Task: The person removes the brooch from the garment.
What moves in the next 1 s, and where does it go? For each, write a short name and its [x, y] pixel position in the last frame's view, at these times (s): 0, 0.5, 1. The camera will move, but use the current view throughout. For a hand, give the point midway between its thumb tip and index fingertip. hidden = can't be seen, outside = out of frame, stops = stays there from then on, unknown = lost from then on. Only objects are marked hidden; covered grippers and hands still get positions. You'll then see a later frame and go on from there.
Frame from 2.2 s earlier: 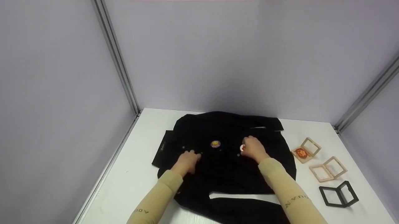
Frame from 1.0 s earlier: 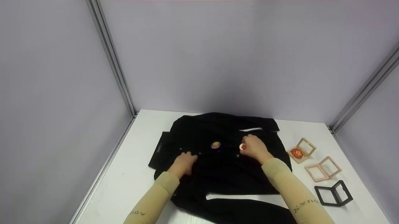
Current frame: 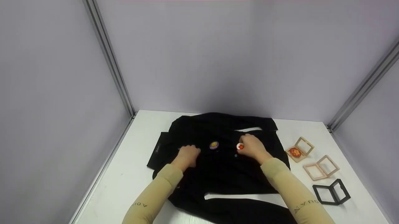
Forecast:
left hand: [193, 160] [205, 151] [213, 147]

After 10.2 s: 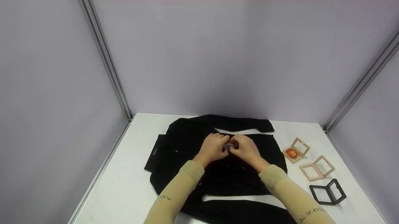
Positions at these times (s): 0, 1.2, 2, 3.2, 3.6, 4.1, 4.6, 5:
round white and red brooch: [228, 146] [228, 152] [228, 153] [228, 154] [227, 156] [228, 156] [231, 157] [234, 157]
left hand: [225, 146] [224, 151] [224, 152] [224, 153] [221, 155] [218, 159] [213, 162] [207, 165]
right hand: [231, 146] [229, 153] [229, 153] [228, 153] [228, 155] [229, 156] [233, 156] [236, 156]

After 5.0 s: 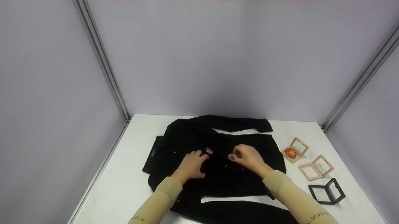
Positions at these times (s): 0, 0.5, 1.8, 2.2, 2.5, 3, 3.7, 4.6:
round white and red brooch: [233, 157] [237, 157] [255, 156] [263, 156] [266, 157] [272, 159] [287, 159] [308, 163]
left hand: [205, 166] [197, 171] [194, 175] stops
right hand: [234, 157] [239, 157] [257, 155] [264, 156] [268, 157] [274, 159] [288, 159] [310, 164]

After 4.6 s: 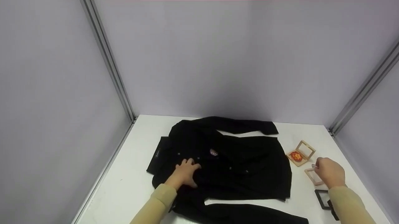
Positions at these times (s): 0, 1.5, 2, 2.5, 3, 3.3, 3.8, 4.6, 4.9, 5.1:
right hand: [316, 168] [311, 173] [313, 175] [314, 177] [314, 177] [314, 177] [314, 178] [298, 167] [288, 162] [281, 160]

